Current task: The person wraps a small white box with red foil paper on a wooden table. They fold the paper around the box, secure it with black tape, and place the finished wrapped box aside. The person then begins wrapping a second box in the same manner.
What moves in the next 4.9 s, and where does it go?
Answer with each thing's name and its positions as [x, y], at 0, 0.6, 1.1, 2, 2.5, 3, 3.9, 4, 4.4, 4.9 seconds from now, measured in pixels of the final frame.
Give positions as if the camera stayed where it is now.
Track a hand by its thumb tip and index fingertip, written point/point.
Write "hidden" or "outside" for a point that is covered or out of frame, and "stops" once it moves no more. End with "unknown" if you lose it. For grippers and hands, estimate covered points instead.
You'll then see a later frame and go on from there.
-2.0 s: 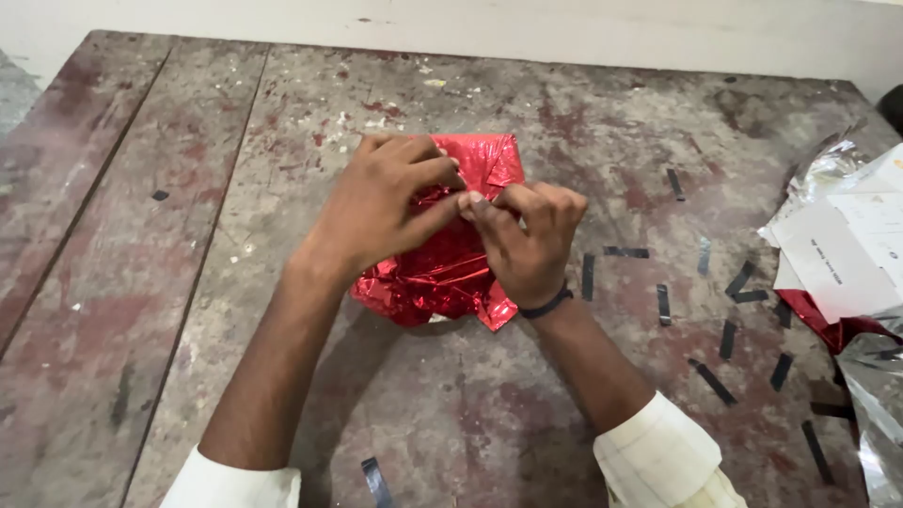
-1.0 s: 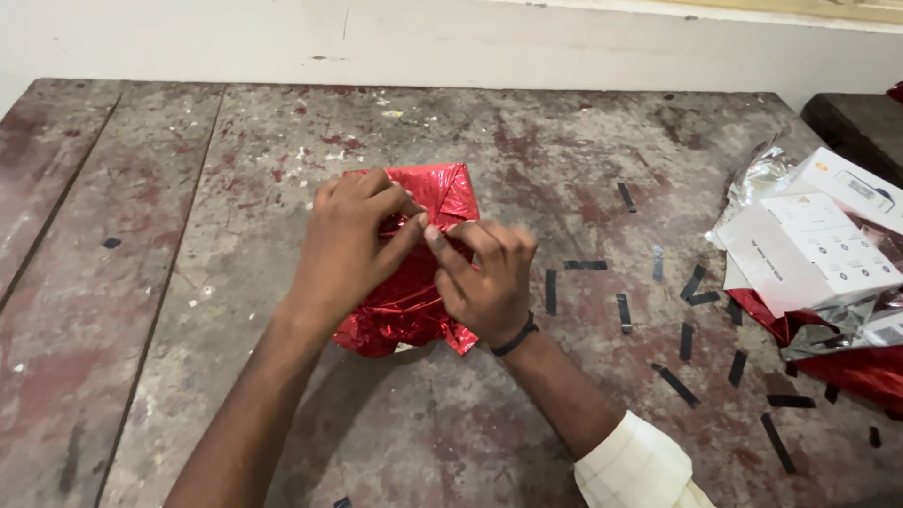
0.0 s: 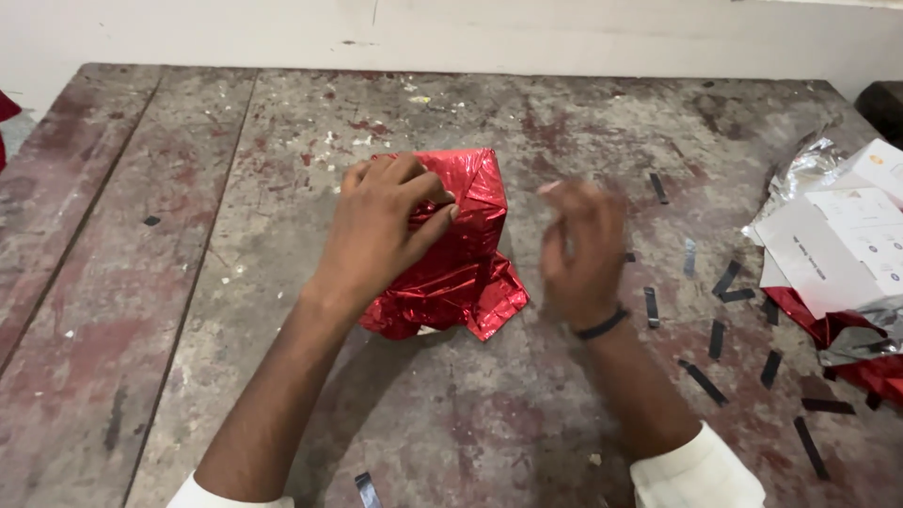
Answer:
box wrapped in red foil paper: [440, 243] [444, 245] [448, 246] [445, 249] [427, 247] [433, 253] [429, 258] stops
black tape strip: [650, 305] [650, 305] [656, 309] [562, 283] [363, 221] [424, 226] [367, 233] [363, 234] [350, 237] [335, 241]
left hand: [451, 212]/[433, 198] [452, 213]/[434, 200] [451, 212]/[438, 202] [451, 214]/[434, 201] [448, 214]/[431, 151] [447, 214]/[442, 161] [449, 225]/[432, 134] [449, 227]/[433, 134] [452, 229]/[427, 134] [454, 232]/[424, 134]
right hand: [561, 229]/[551, 196] [648, 268]/[638, 252] [663, 303]/[659, 283] [603, 274]/[591, 250] [489, 293]/[518, 192] [489, 248]/[495, 207] [468, 198]/[459, 185] [462, 204]/[454, 193] [454, 199]/[451, 185] [450, 211]/[448, 199]

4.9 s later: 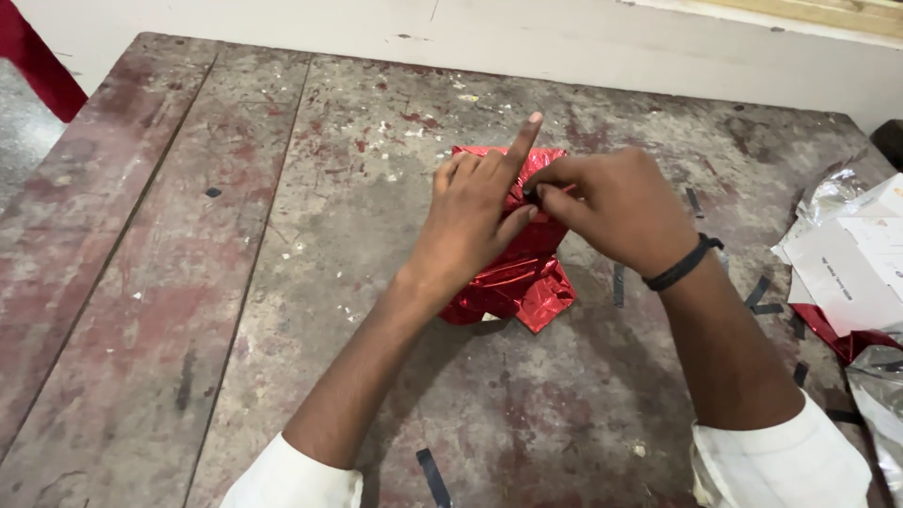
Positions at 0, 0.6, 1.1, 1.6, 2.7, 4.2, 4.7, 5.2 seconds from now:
black tape strip: [532, 195] [542, 173] [528, 197] [529, 195] [530, 203] [526, 201] [523, 204] [517, 204]
left hand: [533, 215]/[530, 119] [539, 218]/[536, 122] [536, 214]/[535, 120] [531, 221]/[529, 172] [518, 207]/[522, 190] stops
right hand: [543, 194]/[537, 183] [552, 169]/[547, 159] [542, 197]/[536, 188] [547, 203]/[556, 173] [537, 232]/[537, 221] [531, 228]/[550, 227] [526, 227]/[544, 233] [512, 241]/[531, 256]

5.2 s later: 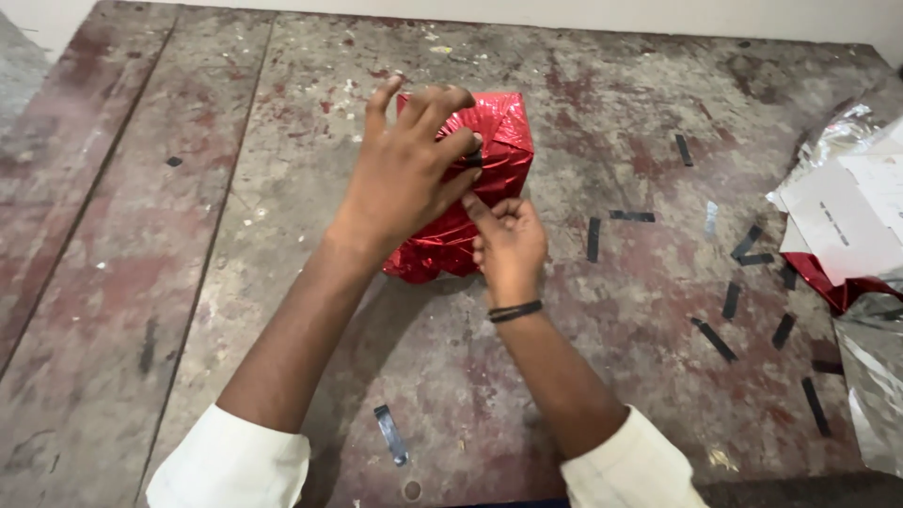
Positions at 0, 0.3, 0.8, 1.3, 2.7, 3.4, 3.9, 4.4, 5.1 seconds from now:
box wrapped in red foil paper: [460, 186] [464, 189] [471, 185] [468, 203] [437, 217] [438, 215] [435, 208] [452, 142] [480, 173]
black tape strip: [473, 158] [472, 166] [479, 151] [506, 118] [441, 131] [441, 125] [448, 115] hidden hidden
left hand: [473, 174]/[466, 146] [470, 183]/[469, 141] [447, 215]/[390, 136] [438, 209]/[401, 128] [407, 262]/[421, 223] [388, 250]/[393, 213] [347, 206]/[377, 195] [407, 159]/[368, 85] [486, 74]/[466, 76]
right hand: [473, 198]/[495, 213] [551, 176]/[571, 186] [527, 195]/[543, 124] [513, 167]/[520, 150] [473, 259]/[459, 209] [488, 234]/[479, 208] [507, 244]/[516, 162] [491, 217]/[526, 194] [479, 259]/[540, 150]

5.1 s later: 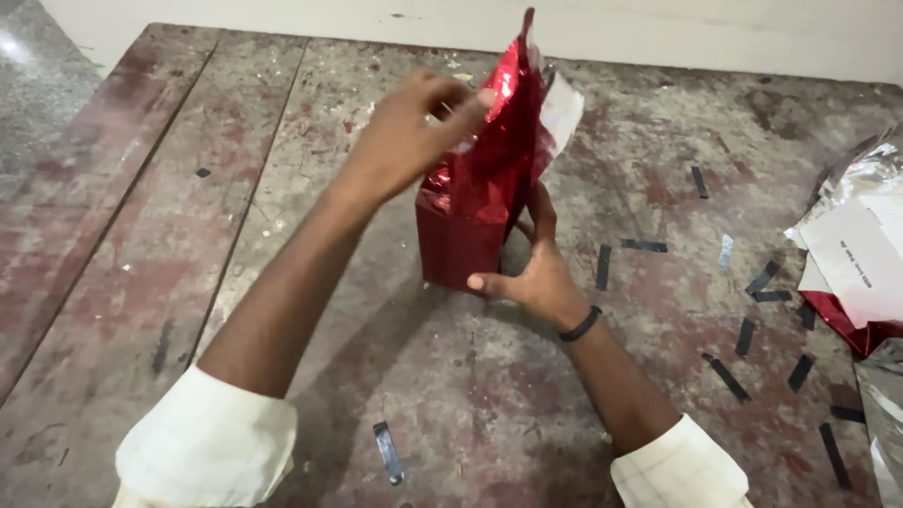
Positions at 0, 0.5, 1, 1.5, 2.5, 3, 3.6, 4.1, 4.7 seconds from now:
left hand: [486, 107]/[469, 108] [423, 34]/[426, 48] [361, 165]/[406, 108] [468, 103]/[447, 91] [463, 211]/[358, 129] [443, 193]/[395, 133] [440, 186]/[431, 156] [426, 161]/[400, 108] [409, 160]/[399, 92]
right hand: [476, 279]/[539, 178] [467, 267]/[538, 169] [557, 228]/[587, 181] [505, 262]/[548, 182] [494, 221]/[503, 163] [511, 180]/[524, 152] [640, 92]/[666, 72] [469, 269]/[454, 187] [470, 255]/[454, 158]

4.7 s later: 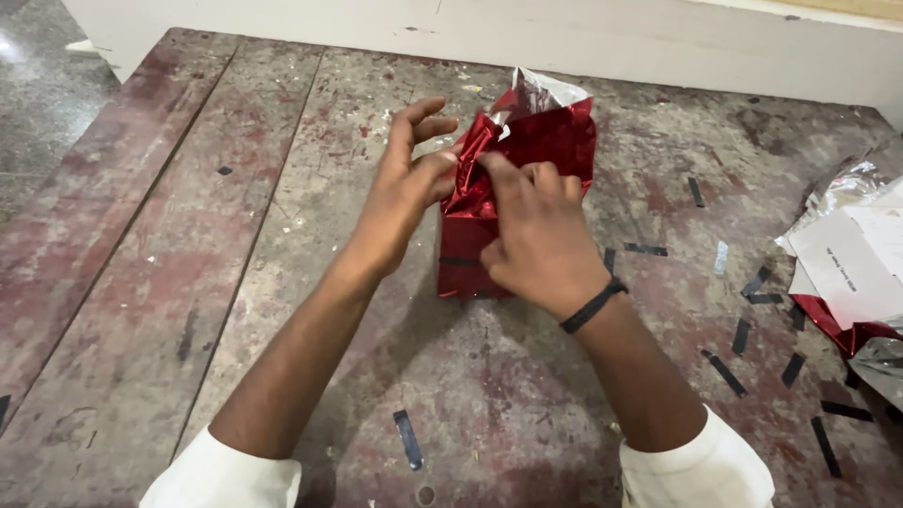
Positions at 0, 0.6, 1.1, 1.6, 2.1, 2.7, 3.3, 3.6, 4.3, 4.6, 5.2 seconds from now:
left hand: [446, 159]/[436, 97] [462, 204]/[448, 131] [478, 191]/[472, 178] [499, 224]/[489, 205] [494, 166]/[475, 134] outside [515, 233]/[508, 206] [521, 242]/[505, 211] stops
right hand: [497, 249]/[489, 157] [504, 169]/[504, 151] [531, 180]/[537, 128] [527, 195]/[514, 175] [521, 252]/[514, 200] [517, 253]/[512, 203] [550, 218]/[541, 195] [561, 177]/[587, 122] [627, 72]/[639, 72] [561, 103]/[572, 70] [576, 169]/[612, 146]

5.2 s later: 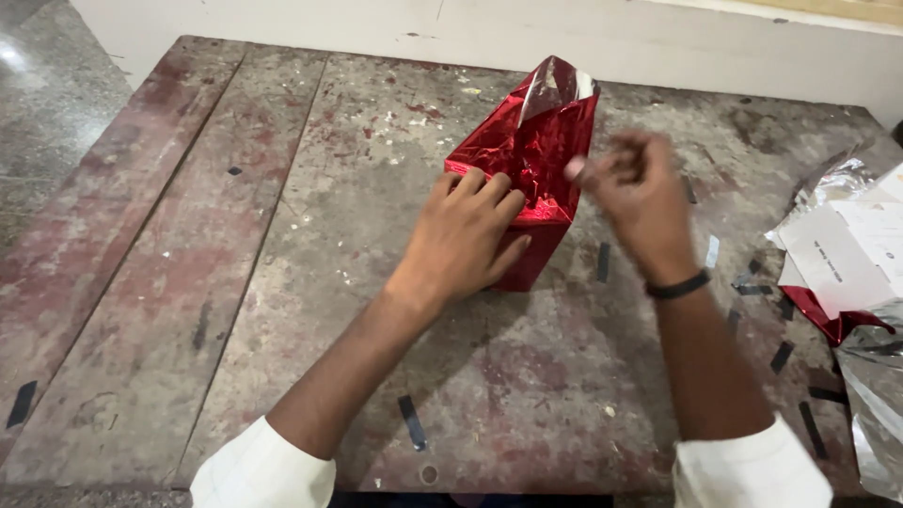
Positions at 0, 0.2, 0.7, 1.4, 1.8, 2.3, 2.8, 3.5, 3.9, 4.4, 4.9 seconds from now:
box wrapped in red foil paper: [518, 199] [522, 201] [512, 203] [512, 207] [510, 204] [509, 198] [506, 202] [506, 213] [507, 208] stops
left hand: [524, 238]/[512, 199] [523, 246]/[517, 197] [506, 233]/[513, 175] [501, 228]/[509, 180] [503, 222]/[509, 174] [497, 177]/[465, 123] [496, 182]/[462, 118] [493, 189]/[457, 124] [488, 189]/[467, 129] [494, 185]/[466, 125] [492, 172]/[471, 120]
right hand: [580, 163]/[615, 142] [560, 177]/[578, 163] [531, 204]/[536, 182] [528, 214]/[526, 194] [519, 233]/[525, 188] [504, 235]/[518, 191] [506, 240]/[521, 198] [540, 130]/[528, 110] [545, 69]/[541, 45] [526, 102]/[528, 77] [520, 210]/[538, 161]

